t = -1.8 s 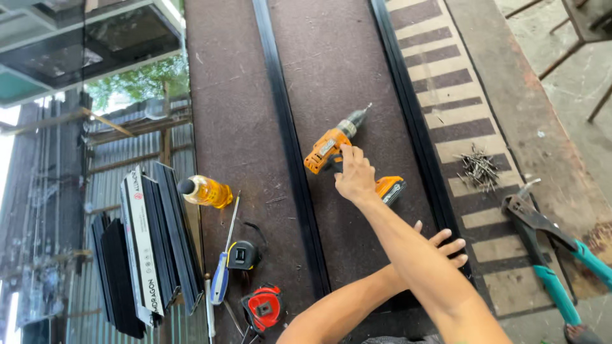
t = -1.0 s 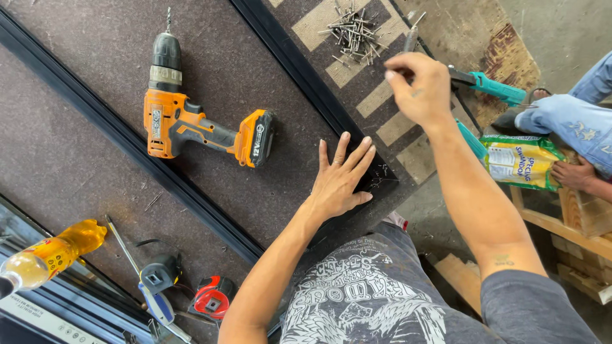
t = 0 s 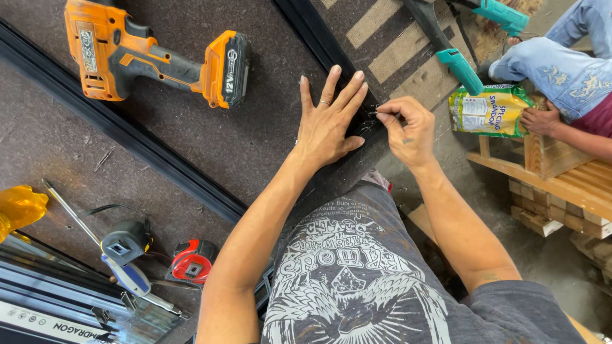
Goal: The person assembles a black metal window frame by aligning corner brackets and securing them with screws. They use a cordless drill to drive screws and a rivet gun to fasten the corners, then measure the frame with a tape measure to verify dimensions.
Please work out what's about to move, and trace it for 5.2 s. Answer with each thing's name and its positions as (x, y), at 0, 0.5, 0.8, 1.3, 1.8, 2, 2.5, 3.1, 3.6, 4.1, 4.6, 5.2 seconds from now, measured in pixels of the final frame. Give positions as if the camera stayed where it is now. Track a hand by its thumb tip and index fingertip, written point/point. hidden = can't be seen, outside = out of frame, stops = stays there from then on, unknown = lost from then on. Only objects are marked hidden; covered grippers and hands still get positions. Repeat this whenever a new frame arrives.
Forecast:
teal-handled rivet gun: (457, 27) (457, 27) (457, 27) (457, 27) (459, 20) (453, 81) (411, 175) (406, 170) (392, 176) (406, 171) (402, 169) (401, 165)
left hand: (359, 146)/(365, 84) (359, 145)/(363, 83) (358, 145)/(363, 84) (359, 145)/(366, 83) (359, 149)/(367, 86) (358, 148)/(364, 88) (359, 146)/(363, 87) (359, 147)/(363, 89) (359, 145)/(364, 90) (361, 144)/(366, 89) (359, 144)/(365, 88) (380, 129)/(415, 141)
right hand: (382, 112)/(383, 108) (372, 108)/(373, 109) (373, 113)/(373, 112) (371, 118)/(372, 102) (429, 42)/(444, 0) (457, 81)/(458, 52) (415, 176)/(418, 145) (409, 168)/(427, 145) (398, 168)/(400, 147) (413, 222)/(403, 200) (398, 214)/(401, 206) (401, 219)/(404, 212)

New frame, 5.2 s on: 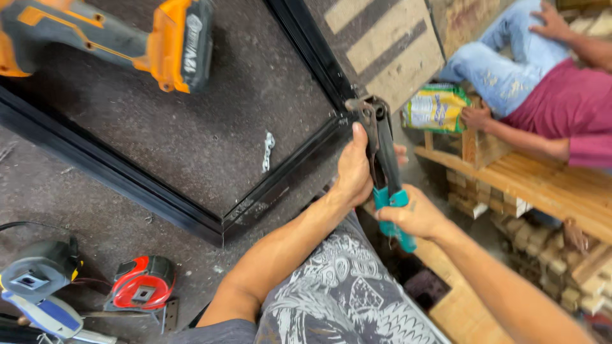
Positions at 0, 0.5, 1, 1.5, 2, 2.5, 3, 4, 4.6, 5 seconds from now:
teal-handled rivet gun: (384, 167) (384, 162) (384, 170) (392, 164) (393, 171) (394, 164) (521, 169) (438, 154) (434, 163) (432, 164)
small silver rivet: hidden hidden hidden hidden hidden hidden hidden hidden (425, 113) (430, 128)
left hand: (355, 128)/(389, 138) (353, 128)/(387, 139) (355, 126)/(386, 132) (352, 123)/(383, 129) (357, 123)/(387, 129) (373, 123)/(405, 138) (363, 100)/(361, 90) (382, 31)/(405, 5) (388, 117)/(430, 108) (376, 127)/(433, 121)
right hand: (380, 216)/(382, 208) (375, 213)/(373, 210) (380, 212)/(378, 208) (392, 207)/(384, 197) (405, 219)/(394, 179) (383, 204)/(380, 196) (496, 209)/(496, 206) (429, 164)/(425, 151) (431, 181)/(419, 153) (436, 187)/(420, 170)

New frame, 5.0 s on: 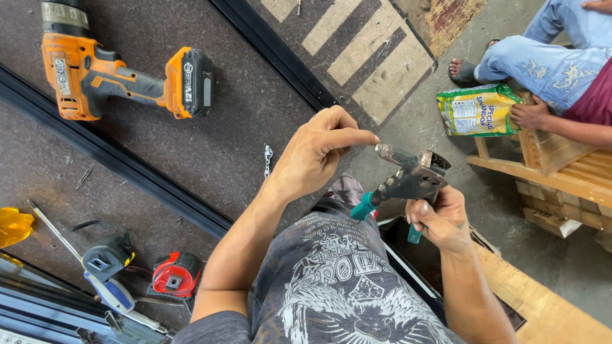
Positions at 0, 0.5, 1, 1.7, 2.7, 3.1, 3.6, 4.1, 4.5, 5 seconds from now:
teal-handled rivet gun: (406, 182) (408, 182) (387, 203) (365, 157) (376, 140) (351, 157) (361, 189) (376, 188) (379, 196) (378, 195)
small silver rivet: (376, 146) (365, 148) (344, 189) (334, 138) hidden hidden hidden hidden hidden hidden
left hand: (335, 150)/(371, 140) (340, 149)/(360, 135) (339, 189)/(330, 181) (317, 164)/(333, 102) (325, 157)/(335, 110) (328, 156)/(335, 112) (328, 157)/(336, 113) stops
right hand: (422, 206)/(412, 191) (411, 206)/(414, 190) (378, 216)/(380, 187) (360, 170)/(371, 144) (363, 149)/(372, 125) (353, 171)/(354, 144) (360, 222)/(357, 187) (368, 229)/(374, 216) (381, 239)/(388, 231) (370, 235)/(377, 227)

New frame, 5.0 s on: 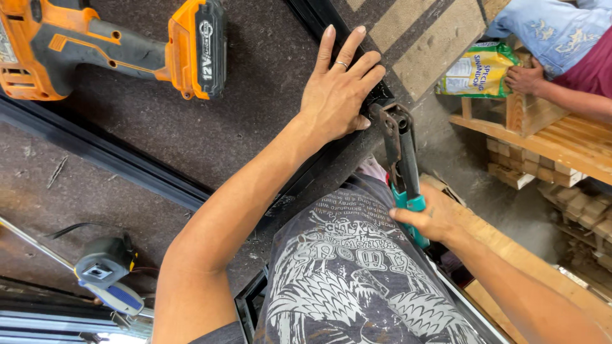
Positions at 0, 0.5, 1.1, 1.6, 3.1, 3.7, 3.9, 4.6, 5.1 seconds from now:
teal-handled rivet gun: (403, 167) (408, 171) (404, 167) (428, 176) (427, 174) (516, 196) (540, 128) (311, 165) (311, 165)
black metal window frame: (316, 167) (316, 167) (316, 167) (316, 167) (316, 167) (316, 167) (316, 167) (270, 187) (274, 182)
left hand: (362, 123)/(379, 65) (363, 124)/(383, 67) (369, 125)/(385, 68) (368, 123)/(387, 65) (374, 120)/(390, 58) (374, 112)/(391, 64) (396, 168)/(386, 156) (242, 242)/(204, 255) (232, 234)/(198, 241)
right hand: (395, 212)/(399, 200) (431, 235)/(443, 181) (398, 214)/(399, 200) (437, 230)/(444, 183) (418, 212)/(409, 162) (492, 215)/(489, 198) (492, 154)/(506, 136) (287, 211)/(255, 205) (254, 220)/(221, 217)

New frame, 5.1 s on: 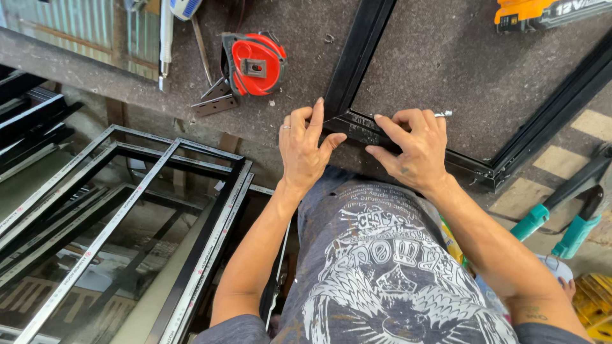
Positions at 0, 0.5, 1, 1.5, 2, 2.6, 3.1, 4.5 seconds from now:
black metal window frame: (411, 153) (413, 152) (412, 149) (422, 148) (421, 145) (418, 142) (409, 139) (425, 142)
small white plastic scrap: (443, 114) (443, 114) (443, 114) (443, 114) (443, 114) (443, 114) (443, 114) outside
left hand: (347, 136)/(321, 100) (345, 137)/(327, 102) (357, 137)/(334, 100) (364, 137)/(335, 101) (373, 139)/(335, 94) (368, 141)/(333, 94) (328, 132)/(323, 100) (379, 133)/(326, 99)
right hand: (371, 152)/(378, 119) (375, 154)/(380, 121) (377, 149)/(384, 118) (380, 148)/(387, 116) (381, 145)/(387, 114) (381, 147)/(387, 117) (380, 143)/(386, 114) (406, 118)/(364, 68)

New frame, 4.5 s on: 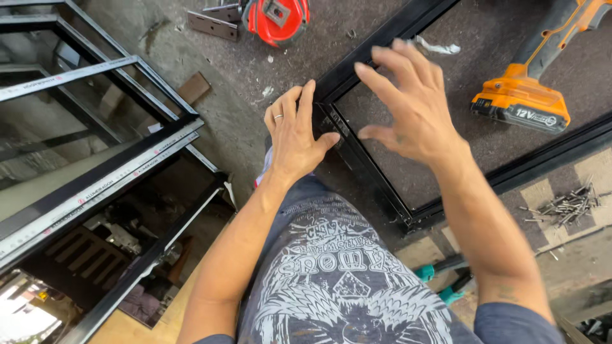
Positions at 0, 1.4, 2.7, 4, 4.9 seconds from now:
orange cordless drill: (540, 57) (540, 57) (588, 25) outside outside
black metal window frame: (365, 167) (382, 181) (371, 164) (377, 167) (372, 182)
small white plastic scrap: (436, 46) (424, 6) stops
left hand: (335, 138)/(309, 79) (352, 148)/(339, 82) (364, 142)/(322, 76) (449, 39)/outside (444, 54)/outside
right hand: (366, 138)/(361, 71) (363, 191)/(377, 157) (551, 45)/outside (457, 190)/(509, 187) (452, 197)/(503, 192)

